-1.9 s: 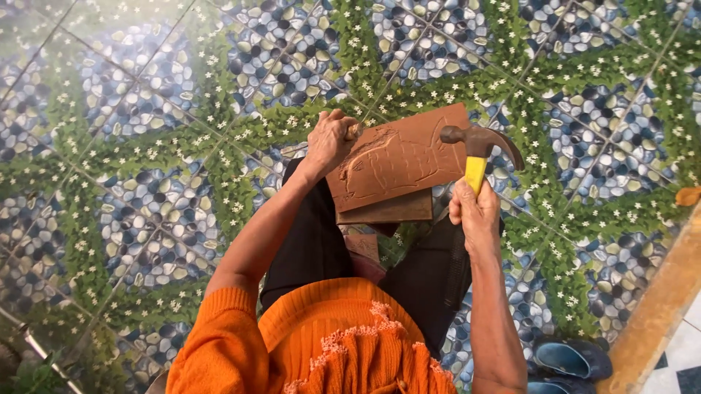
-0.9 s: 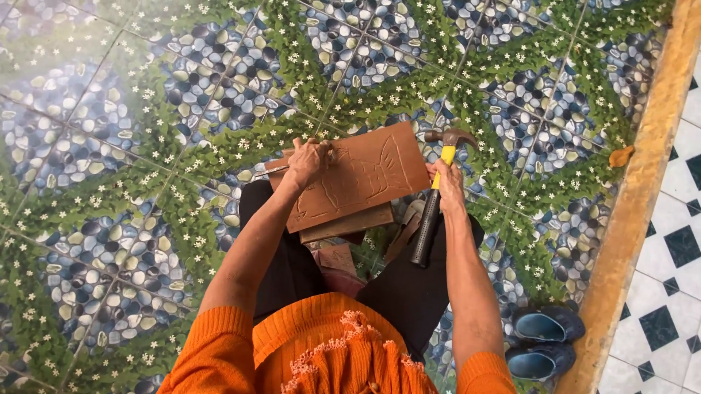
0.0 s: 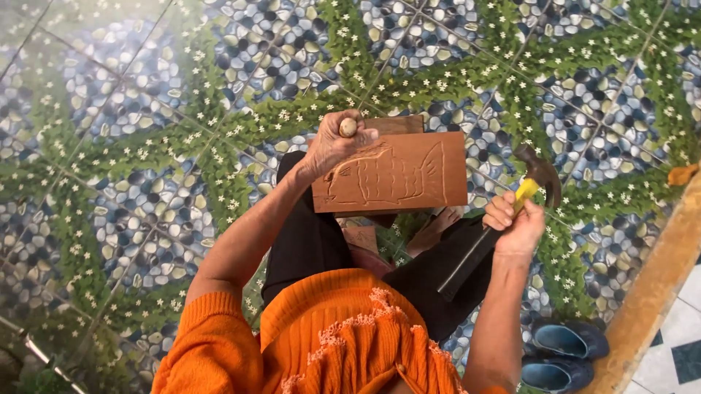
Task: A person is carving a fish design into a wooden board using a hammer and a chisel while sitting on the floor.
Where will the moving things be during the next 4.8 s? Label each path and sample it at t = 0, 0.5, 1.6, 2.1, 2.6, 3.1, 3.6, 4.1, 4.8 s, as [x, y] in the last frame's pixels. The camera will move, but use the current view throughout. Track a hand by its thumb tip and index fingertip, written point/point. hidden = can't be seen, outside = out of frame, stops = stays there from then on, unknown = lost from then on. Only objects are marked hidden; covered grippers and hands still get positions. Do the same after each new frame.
claw hammer with yellow and black handle: [519, 200] [517, 202] [498, 193] [406, 165] [382, 155] [400, 150] [483, 188] [497, 214] [501, 213]
chisel with wooden handle: [347, 130] [323, 147] [328, 147] [338, 150] [340, 151] [340, 154] [311, 130] [330, 141] [308, 137]
left hand: [379, 138]/[362, 139] [349, 140]/[338, 153] [356, 147]/[342, 156] [358, 146]/[347, 157] [356, 149]/[348, 158] [355, 146]/[345, 157] [279, 92]/[295, 100] [298, 114]/[315, 117] [306, 109]/[304, 120]
right hand: [530, 197]/[514, 201] [531, 199]/[510, 207] [494, 194]/[484, 203] [398, 163]/[393, 153] [381, 169]/[383, 162] [402, 164]/[398, 149] [471, 189]/[468, 201] [485, 214]/[482, 222] [491, 213]/[486, 221]

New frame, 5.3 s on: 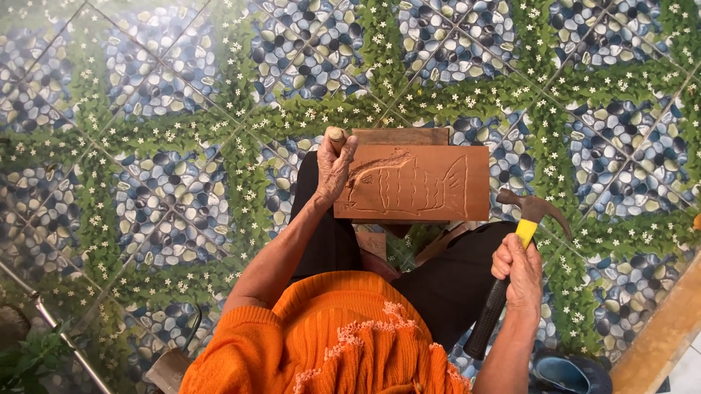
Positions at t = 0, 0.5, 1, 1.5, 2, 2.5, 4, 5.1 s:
claw hammer with yellow and black handle: [524, 236] [526, 236] [517, 234] [442, 189] [448, 195] [400, 173] [417, 141] [426, 140]
chisel with wooden handle: [338, 143] [335, 144] [342, 146] [334, 149] [337, 150] [352, 156] [362, 153] [361, 154]
left hand: [352, 136]/[349, 145] [350, 138]/[347, 145] [358, 143]/[352, 149] [352, 144]/[345, 153] [355, 146]/[349, 154] [370, 157]/[360, 163] [378, 155]/[364, 158] [377, 156]/[363, 159]
right hand: [513, 234]/[506, 240] [515, 235]/[507, 240] [505, 233]/[499, 241] [433, 197]/[437, 206] [438, 202]/[440, 217] [396, 181]/[399, 182] [415, 151]/[413, 145] [423, 151]/[433, 153]

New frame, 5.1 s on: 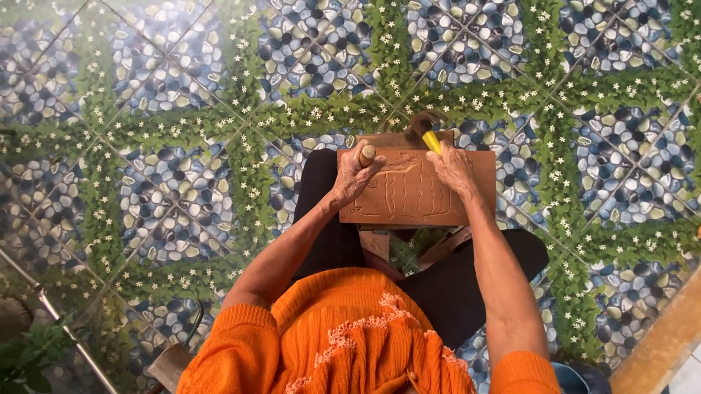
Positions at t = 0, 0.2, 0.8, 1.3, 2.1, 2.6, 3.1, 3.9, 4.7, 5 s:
claw hammer with yellow and black handle: [433, 143] [435, 149] [444, 146] [451, 161] [473, 144] [472, 158] [454, 162] [451, 146] [439, 169] [432, 174]
chisel with wooden handle: [367, 155] [369, 158] [368, 157] [371, 163] [364, 158] [360, 155] [362, 155] [371, 159] [351, 149] [357, 150]
left hand: [383, 158]/[369, 161] [385, 161]/[371, 163] [384, 162]/[369, 165] [384, 164]/[370, 167] [380, 162]/[366, 167] [378, 155]/[364, 162] [378, 154]/[366, 161] [385, 159]/[371, 163] [371, 150]/[362, 155] [372, 150]/[367, 154]
right hand: [429, 154]/[439, 156] [431, 162]/[442, 164] [438, 159]/[434, 170] [441, 175]/[438, 174] [467, 162]/[464, 167] [469, 167]/[462, 178] [447, 172]/[449, 184] [447, 157]/[445, 163] [435, 185]/[441, 189] [426, 192]/[437, 193]

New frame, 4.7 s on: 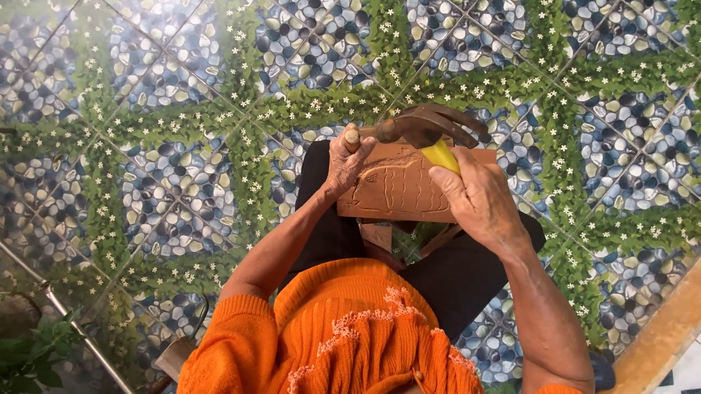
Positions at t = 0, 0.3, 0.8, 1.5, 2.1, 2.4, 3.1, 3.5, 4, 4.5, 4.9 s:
claw hammer with yellow and black handle: [440, 156] [434, 161] [439, 164] [429, 162] [419, 145] [440, 141] [441, 149] [439, 150] [436, 153] [451, 141] [436, 127]
chisel with wooden handle: [352, 140] [358, 140] [362, 142] [367, 146] [369, 145] [372, 148] [361, 141] [362, 141] [364, 140] [369, 143] [366, 146]
left hand: [371, 141]/[363, 146] [372, 141]/[367, 144] [376, 144]/[367, 148] [384, 151]/[373, 152] [386, 148]/[378, 149] [385, 150]/[373, 154] [379, 140]/[368, 147] [381, 142]/[370, 148] [381, 142]/[370, 146] [389, 144]/[375, 149] [387, 145]/[374, 153]
right hand: [436, 172]/[443, 176] [428, 179]/[439, 181] [432, 179]/[444, 187] [425, 176]/[430, 181] [424, 160]/[418, 133] [433, 159]/[433, 125] [445, 165]/[442, 134] [441, 165]/[440, 135] [438, 167]/[437, 135] [451, 159]/[451, 123] [447, 146]/[441, 109]

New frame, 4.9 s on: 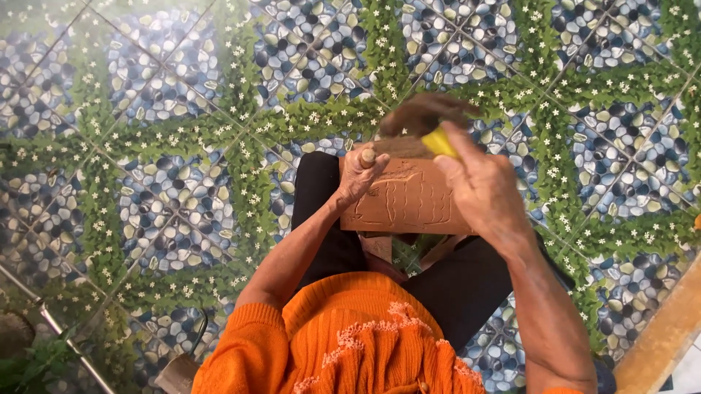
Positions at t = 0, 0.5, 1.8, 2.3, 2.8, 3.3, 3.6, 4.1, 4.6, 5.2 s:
claw hammer with yellow and black handle: [440, 143] [472, 138] [420, 169] [497, 161] [477, 169] [478, 167] [418, 152] [416, 161] [428, 147] [475, 154]
chisel with wooden handle: [367, 158] [374, 159] [372, 156] [344, 142] [352, 150] [359, 157] [359, 156] [366, 155] [360, 156] [350, 155]
left hand: [388, 157]/[375, 165] [391, 158]/[375, 166] [391, 153]/[379, 162] [369, 136]/[360, 152] [373, 142]/[365, 158] [380, 151]/[367, 164] [379, 150]/[369, 162] [384, 153]/[375, 162] [379, 151]/[369, 165] [368, 151]/[347, 166]
right hand: [451, 162]/[445, 126] [476, 160]/[475, 122] [436, 172]/[431, 145] [496, 177]/[498, 136] [476, 186]/[475, 152] [461, 177]/[467, 144] [423, 168]/[414, 144] [424, 176]/[414, 147] [434, 161]/[428, 132] [473, 175]/[484, 130]

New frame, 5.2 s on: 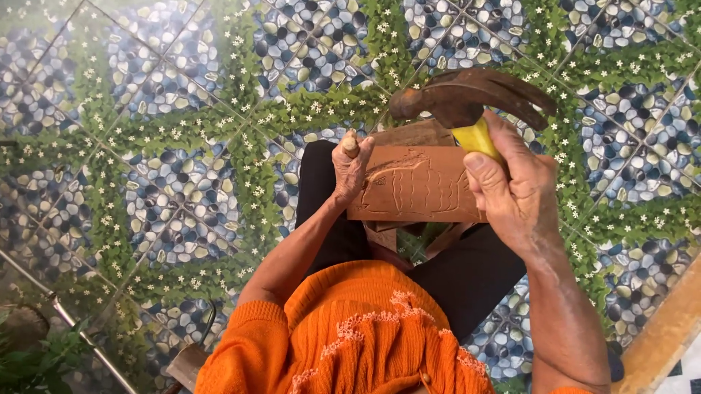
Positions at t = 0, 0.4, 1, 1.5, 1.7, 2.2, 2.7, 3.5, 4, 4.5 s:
claw hammer with yellow and black handle: [475, 140] [466, 143] [428, 138] [437, 139] [422, 149] [448, 136] [433, 148] [436, 145] [458, 139] [449, 155]
chisel with wooden handle: [350, 147] [352, 148] [359, 149] [366, 153] [370, 153] [345, 146] [347, 149] [359, 153] [341, 148] [342, 154]
left hand: [369, 141]/[348, 157] [372, 142]/[353, 158] [379, 144]/[370, 154] [385, 146]/[374, 158] [388, 147]/[376, 156] [367, 140]/[360, 155] [368, 140]/[358, 158] [377, 148]/[369, 159] [364, 139]/[358, 154] [361, 142]/[357, 157]
right hand: [474, 162]/[485, 115] [467, 164]/[476, 119] [437, 158]/[427, 123] [445, 164]/[436, 120] [418, 164]/[418, 139] [451, 155]/[445, 122] [437, 164]/[432, 131] [430, 167]/[419, 144] [464, 159]/[457, 123] [451, 176]/[449, 135]

